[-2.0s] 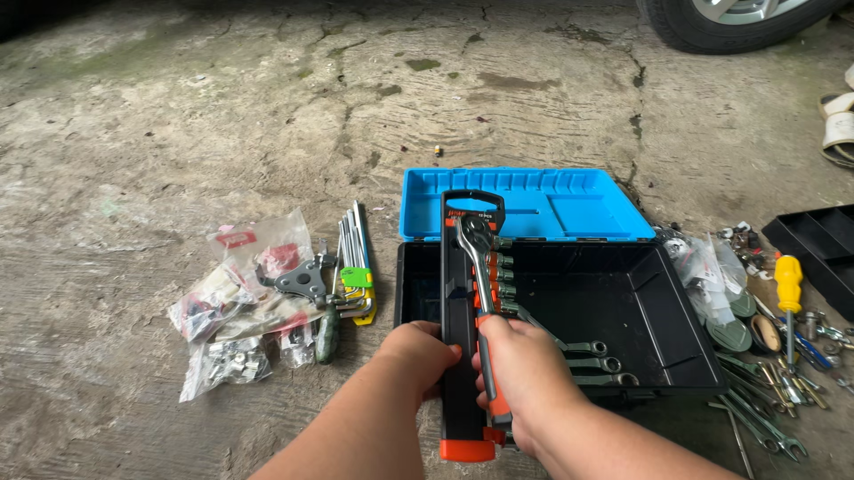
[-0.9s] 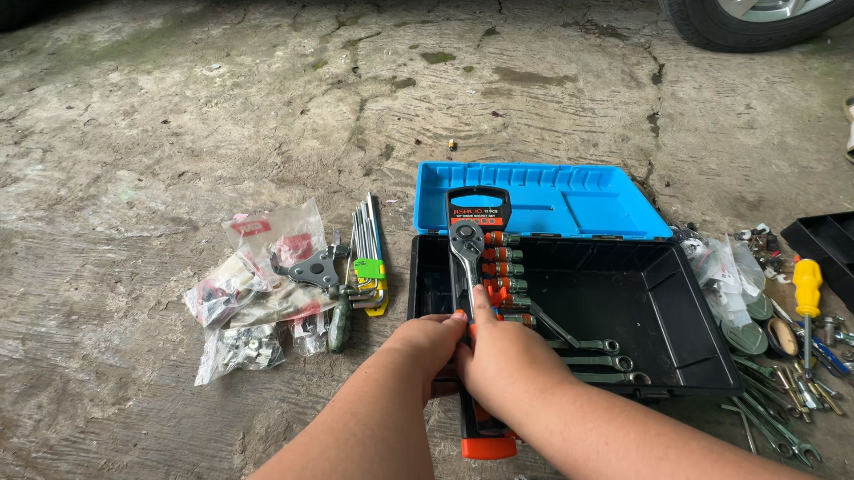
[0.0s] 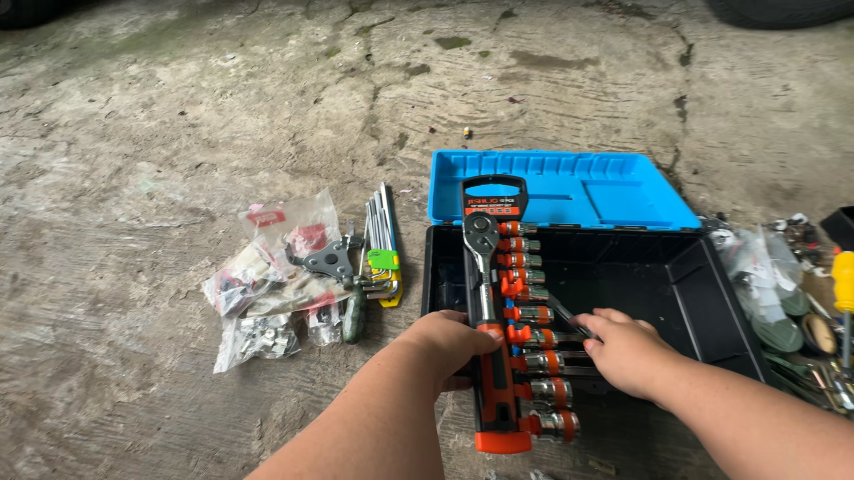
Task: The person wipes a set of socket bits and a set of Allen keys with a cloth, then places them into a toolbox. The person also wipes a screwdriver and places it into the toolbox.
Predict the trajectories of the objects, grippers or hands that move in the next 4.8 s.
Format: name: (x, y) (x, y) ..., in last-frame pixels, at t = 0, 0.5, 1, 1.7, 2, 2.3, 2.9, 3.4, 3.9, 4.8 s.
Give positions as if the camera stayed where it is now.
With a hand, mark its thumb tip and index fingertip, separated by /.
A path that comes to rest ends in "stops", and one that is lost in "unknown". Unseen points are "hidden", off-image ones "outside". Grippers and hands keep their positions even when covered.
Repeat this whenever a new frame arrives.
black and orange socket set rack: (514, 317) (512, 315) (513, 324) (509, 322) (508, 318) (508, 318) (540, 313) (566, 226) (521, 188) (576, 293)
ratchet wrench with orange handle: (490, 317) (489, 314) (489, 321) (489, 319) (488, 316) (488, 314) (526, 308) (554, 236) (539, 206) (607, 309)
chrome socket extension bar: (566, 316) (576, 294) (559, 282) (516, 304) (515, 305) (512, 306) (542, 302) (571, 216) (544, 180) (603, 287)
left hand: (498, 339)/(473, 322) (501, 336)/(486, 326) (495, 339)/(454, 307) (499, 340)/(458, 307) (500, 340)/(460, 305) (503, 339)/(482, 320) (526, 297)/(532, 297) (561, 216)/(555, 214) (560, 191)/(493, 212) (433, 291)/(442, 296)
right hand: (590, 341)/(578, 320) (598, 295)/(590, 293) (557, 319)/(549, 310) (516, 333)/(530, 280) (519, 329)/(513, 260) (516, 327)/(525, 264) (561, 295)/(548, 297) (664, 190)/(661, 174) (696, 230)/(641, 224) (733, 315)/(712, 299)

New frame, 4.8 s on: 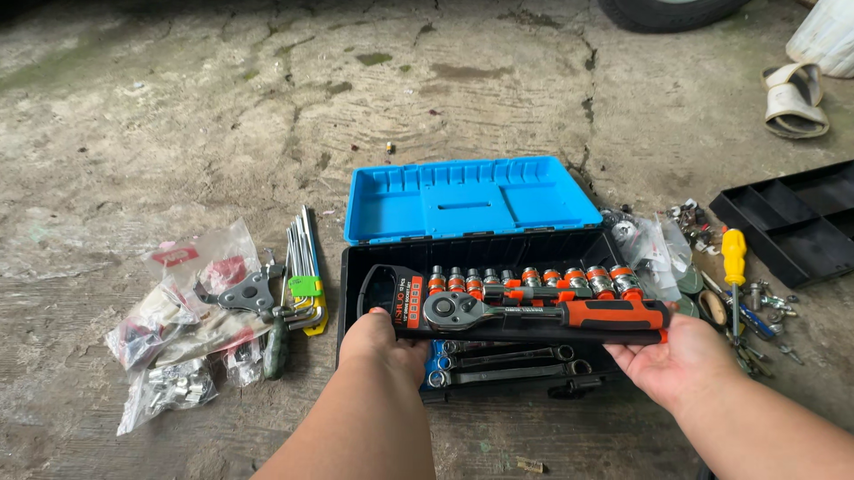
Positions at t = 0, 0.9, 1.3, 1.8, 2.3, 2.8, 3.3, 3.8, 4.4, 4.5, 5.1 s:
black and orange socket set rack: (514, 300) (492, 278) (496, 281) (496, 285) (500, 286) (502, 279) stops
ratchet wrench with orange handle: (540, 313) (506, 278) (512, 287) stops
chrome socket extension bar: (536, 292) (501, 266) (507, 275) stops
green-handled screwdriver: (278, 337) (278, 337) (278, 337) (278, 337) (278, 337) (278, 337) (278, 337) (305, 315) (308, 294) (302, 284) (366, 249)
left hand: (378, 311)/(390, 314) (390, 302)/(399, 301) (393, 305)/(401, 305) (397, 302)/(403, 304) (409, 310)/(408, 312) (384, 346)/(380, 315) (313, 314)/(304, 300) (317, 333)/(284, 339) (321, 317)/(306, 327) (323, 300)/(313, 312) (380, 276)/(369, 270)
right hand: (658, 305)/(639, 292) (603, 281)/(579, 273) (605, 295)/(586, 289) (599, 294)/(594, 296) (597, 306)/(596, 308) (527, 345)/(523, 330) (499, 325)/(498, 321) (502, 305)/(498, 307) (504, 308)/(498, 311) (508, 305)/(503, 307) (551, 310)/(538, 310)

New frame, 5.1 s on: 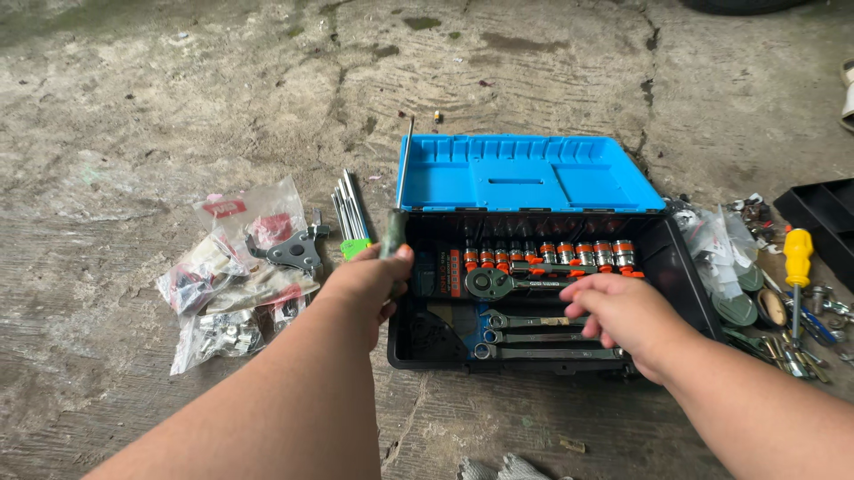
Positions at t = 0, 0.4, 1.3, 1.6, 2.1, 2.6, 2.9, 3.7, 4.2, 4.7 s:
green-handled screwdriver: (395, 227) (429, 254) (325, 241) (321, 243) (321, 243) (321, 243) (321, 243) (321, 243) (321, 243) hidden
Allen keys in green and yellow holders: (354, 237) (354, 237) (354, 237) (360, 230) (359, 226) (349, 216) (348, 222) (412, 262) (468, 228) outside
grey-white cloth work glove: (504, 471) (504, 471) (504, 471) (504, 471) (504, 471) (504, 471) (504, 471) outside (559, 361) (602, 247)
left hand: (410, 254)/(398, 248) (453, 296)/(436, 276) (367, 262)/(344, 248) (374, 266)/(337, 261) (369, 261)/(345, 259) (342, 224)/(342, 230) (335, 226)/(341, 225) (399, 242)/(398, 228) (448, 216)/(450, 205) (653, 3)/(660, 8)
right hand: (582, 302)/(567, 301) (545, 305)/(536, 307) (554, 278)/(542, 283) (557, 276)/(545, 279) (556, 277)/(544, 281) (558, 269)/(546, 272) (548, 282)/(536, 284) outside (588, 270)/(600, 272) outside/(642, 25)

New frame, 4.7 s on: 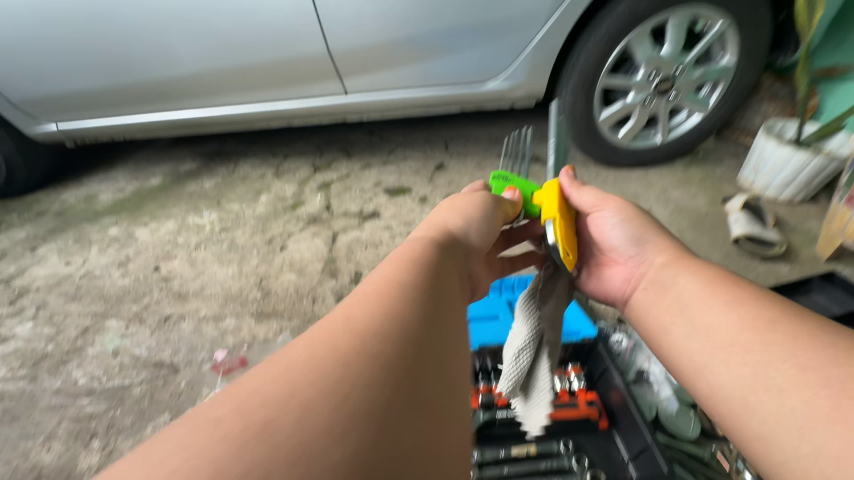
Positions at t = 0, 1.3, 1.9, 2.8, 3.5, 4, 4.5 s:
Allen keys in green and yellow holders: (536, 197) (452, 186) (451, 191) (462, 203) (446, 199) (400, 192) (413, 187)
grey-white cloth work glove: (536, 340) (496, 207) (529, 312) (555, 346) (547, 348) (495, 354) (497, 349)
left hand: (519, 192)/(528, 191) (468, 182)/(469, 182) (477, 214)/(481, 202) (488, 212)/(481, 209) (468, 194)/(470, 193) (405, 198)/(418, 194) (404, 197)/(424, 195)
right hand: (566, 172)/(521, 200) (515, 238)/(498, 183) (495, 257)/(494, 178) (524, 243)/(502, 214) (514, 245)/(500, 206) (472, 252)/(461, 200) (455, 226)/(447, 177)

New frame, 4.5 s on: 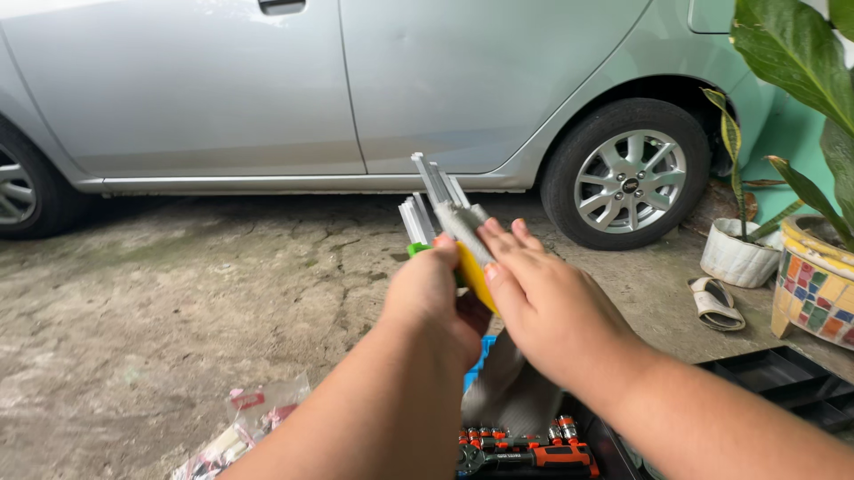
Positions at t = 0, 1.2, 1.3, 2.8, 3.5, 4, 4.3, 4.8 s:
Allen keys in green and yellow holders: (447, 237) (422, 233) (428, 238) (462, 216) (464, 290) (465, 311) (449, 318) (463, 313)
grey-white cloth work glove: (510, 380) (484, 355) (503, 354) (507, 350) (512, 432) (534, 469) (486, 449) (495, 443)
left hand: (443, 245)/(457, 244) (415, 238)/(432, 239) (422, 238)/(437, 238) (474, 216)/(473, 212) (486, 304)/(478, 295) (478, 325)/(477, 324) (468, 330)/(468, 326) (467, 324)/(483, 326)
right hand: (492, 267)/(483, 231) (461, 254)/(450, 222) (457, 246)/(447, 221) (498, 236)/(483, 212) (504, 318)/(492, 289) (501, 345)/(499, 303) (486, 354)/(475, 335) (488, 338)/(479, 328)

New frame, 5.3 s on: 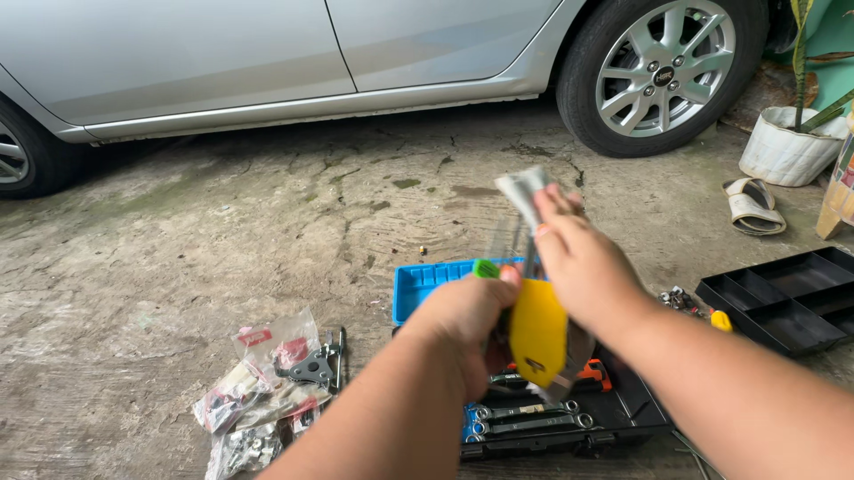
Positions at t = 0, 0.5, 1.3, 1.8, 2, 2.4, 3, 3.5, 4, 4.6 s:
Allen keys in green and yellow holders: (523, 287) (514, 276) (511, 280) (516, 281) (491, 267) (514, 275) stops
grey-white cloth work glove: (531, 200) (608, 306) (461, 242) (553, 211) (627, 248) (509, 228) (533, 246) (537, 254) (537, 254) (553, 238)
left hand: (513, 270)/(532, 280) (514, 260)/(519, 276) (519, 259)/(526, 264) (524, 271)/(522, 280) (500, 262)/(500, 262) (525, 264)/(526, 271) (528, 262)/(534, 278) (525, 274)/(532, 290) (529, 265)/(536, 286) (523, 268)/(528, 283)
right hand: (541, 225)/(540, 188) (624, 211)/(599, 221) (521, 226)/(503, 237) (617, 222)/(604, 225) (660, 219)/(648, 218) (548, 209)/(521, 220) (532, 215)/(521, 228) (540, 222)/(524, 235) (535, 226)/(529, 237) (561, 209)/(539, 226)

